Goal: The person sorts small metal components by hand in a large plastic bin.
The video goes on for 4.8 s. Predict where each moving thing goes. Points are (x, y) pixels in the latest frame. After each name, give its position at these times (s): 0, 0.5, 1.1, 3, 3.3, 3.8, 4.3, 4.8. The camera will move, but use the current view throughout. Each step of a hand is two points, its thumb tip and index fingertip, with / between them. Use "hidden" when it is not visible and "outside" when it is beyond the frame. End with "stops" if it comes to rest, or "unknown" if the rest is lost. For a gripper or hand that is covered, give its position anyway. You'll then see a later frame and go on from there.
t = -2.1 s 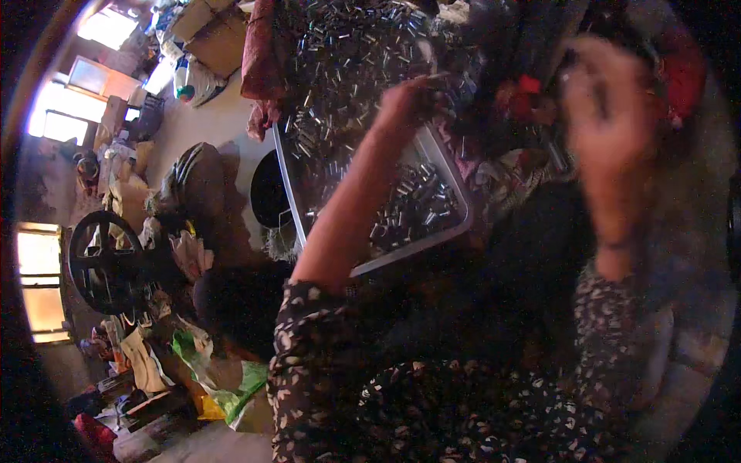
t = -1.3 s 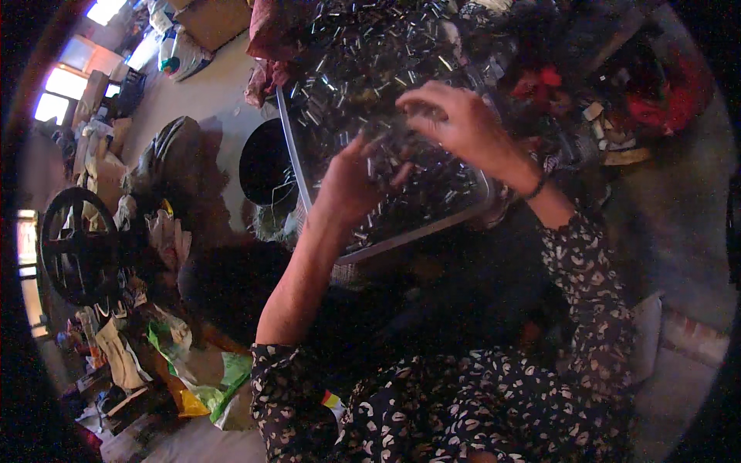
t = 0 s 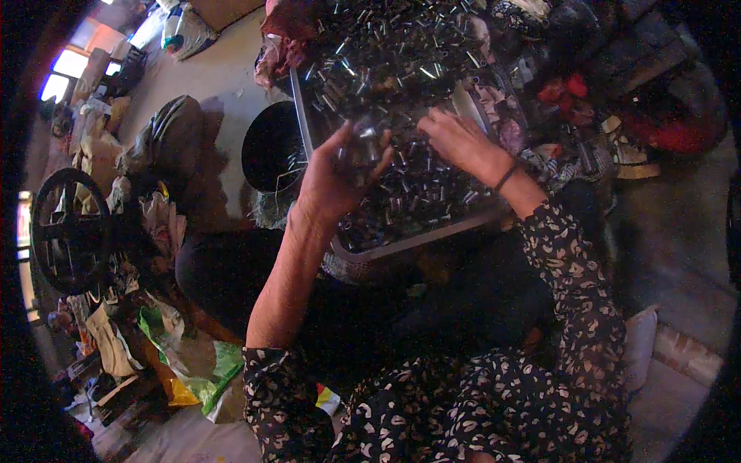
handful of small metal sleeves: (364, 148) (361, 147) (336, 148) hidden hidden hidden hidden hidden
small shiny metal tube: hidden hidden hidden hidden (451, 105) (462, 104) (433, 118) (432, 120)
left hand: (349, 124)/(368, 123) (349, 129)/(364, 124) (317, 121)/(341, 116) (386, 93)/(395, 92) (415, 126)/(413, 113) (439, 132)/(431, 120) (421, 126)/(421, 124) (422, 128)/(421, 124)
right hand: (433, 140)/(425, 127) (433, 85)/(430, 77) (450, 86)/(452, 77) (455, 108)/(458, 98) (462, 96)/(456, 96) (469, 103)/(466, 97) (458, 117)/(452, 113) (452, 114)/(442, 111)

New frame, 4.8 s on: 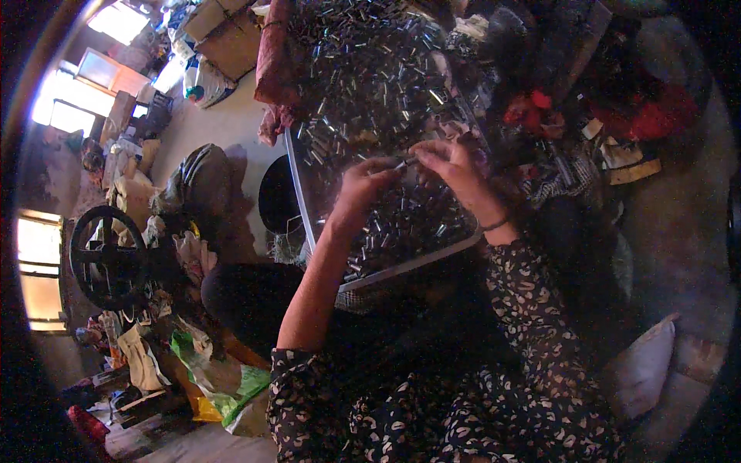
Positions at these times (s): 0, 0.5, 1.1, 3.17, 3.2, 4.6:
small shiny metal tube: (404, 163) (405, 161) (404, 163) (403, 188) (403, 188) (407, 199)
left hand: (395, 172)/(398, 167) (401, 171)/(400, 166) (393, 171)/(394, 163) (392, 194)/(393, 185) (392, 194)/(393, 186) (404, 210)/(405, 210)
right hand: (419, 155)/(412, 154) (414, 155)/(411, 157) (417, 151)/(412, 156) (420, 177)/(414, 181) (420, 178)/(414, 181) (419, 194)/(414, 199)

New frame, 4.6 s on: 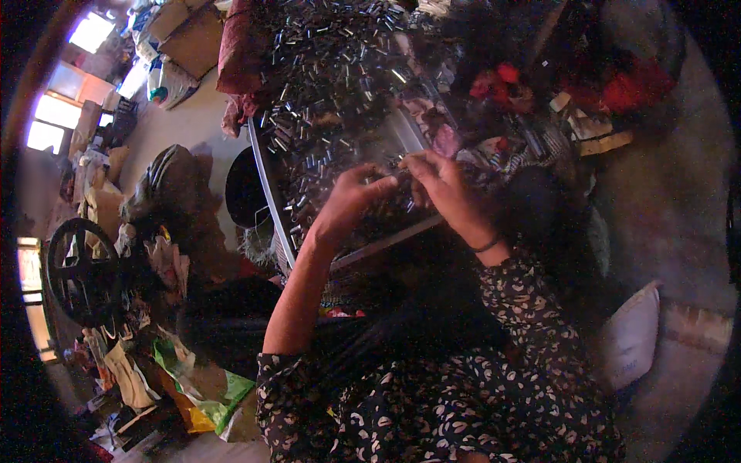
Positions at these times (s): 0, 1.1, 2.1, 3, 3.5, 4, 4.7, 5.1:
left hand: (394, 182)/(393, 183) (405, 129)/(412, 137) (425, 133)/(428, 132) (426, 82)/(426, 87) (441, 78)/(437, 82) (397, 89)/(403, 87) (297, 155)/(309, 148) (335, 141)/(356, 143)
right hand: (410, 161)/(404, 168) (438, 116)/(436, 114) (668, 112)/(684, 113) unknown

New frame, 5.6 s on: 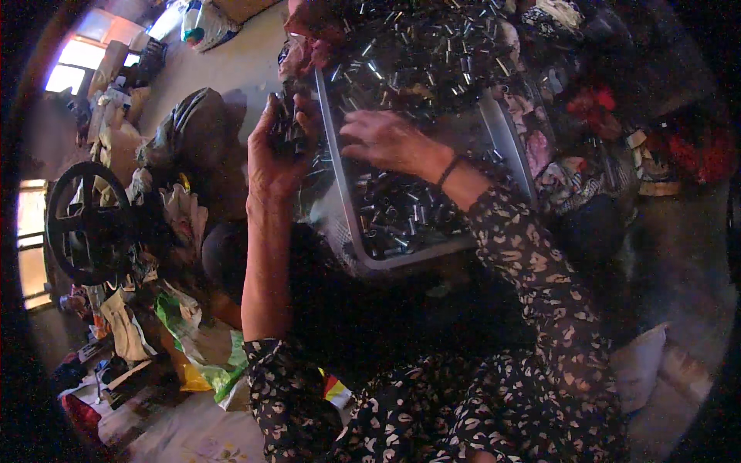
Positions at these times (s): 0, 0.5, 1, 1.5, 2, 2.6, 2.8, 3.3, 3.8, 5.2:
handful of small metal sleeves: (287, 127) (286, 128) (285, 130) (291, 135) (309, 129) hidden hidden hidden hidden hidden
small shiny metal tube: hidden hidden hidden hidden hidden (458, 113) (459, 113) (449, 130) (442, 135) (445, 137)
left hand: (268, 100)/(293, 89) (266, 103)/(290, 92) (268, 110)/(289, 98) (276, 111)/(294, 99) (295, 110)/(309, 102) (412, 142)/(414, 140) (414, 149)/(415, 147) (416, 157)/(419, 147) (432, 139)/(438, 136) (433, 149)/(434, 139)
right hand: (351, 151)/(350, 136) (405, 185)/(405, 168) (466, 156)/(475, 148) (377, 122)/(366, 105) (481, 123)/(469, 112) (472, 122)/(465, 114) (473, 120)/(465, 118) (463, 130)/(455, 126) (455, 136)/(451, 129) (464, 138)/(456, 125)

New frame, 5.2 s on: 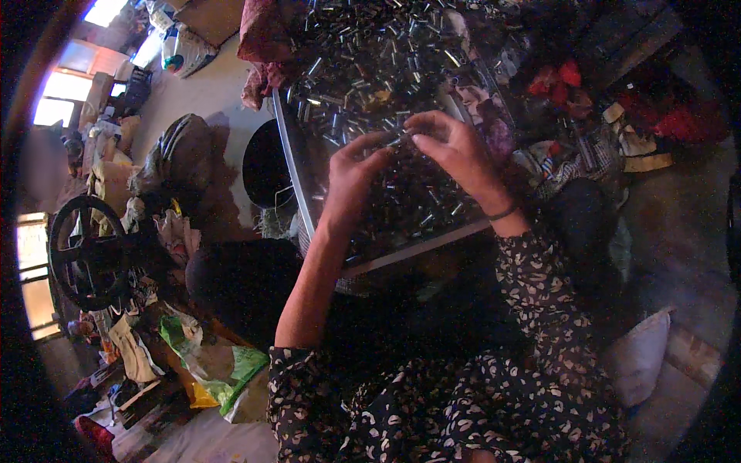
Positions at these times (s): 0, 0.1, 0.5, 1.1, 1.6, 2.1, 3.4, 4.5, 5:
small shiny metal tube: (399, 139) (399, 139) (404, 144) (404, 148) (407, 145) (415, 153) (449, 124) hidden hidden
left hand: (388, 153)/(390, 143) (388, 154)/(390, 144) (390, 159)/(392, 150) (392, 161)/(392, 151) (395, 162)/(395, 153) (405, 164)/(404, 156) (438, 131)/(449, 135) (469, 85)/(466, 91) (486, 68)/(476, 68)
right hand: (417, 137)/(409, 125) (417, 139)/(409, 125) (418, 144)/(412, 130) (419, 145)/(414, 135) (418, 142)/(413, 133) (424, 146)/(428, 145) (509, 121)/(513, 111) unknown

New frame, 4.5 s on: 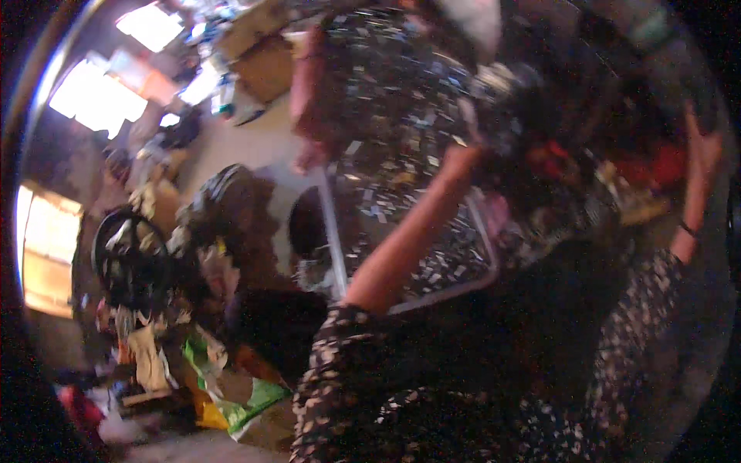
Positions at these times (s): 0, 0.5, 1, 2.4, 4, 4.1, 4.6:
small shiny metal tube: hidden hidden hidden (424, 198) (422, 214) stops
left hand: (489, 159)/(487, 164) (504, 141)/(496, 141) (493, 137)/(491, 144) (398, 224)/(398, 217) (413, 223)/(415, 225) (413, 222)/(413, 224) (415, 220)/(419, 223)

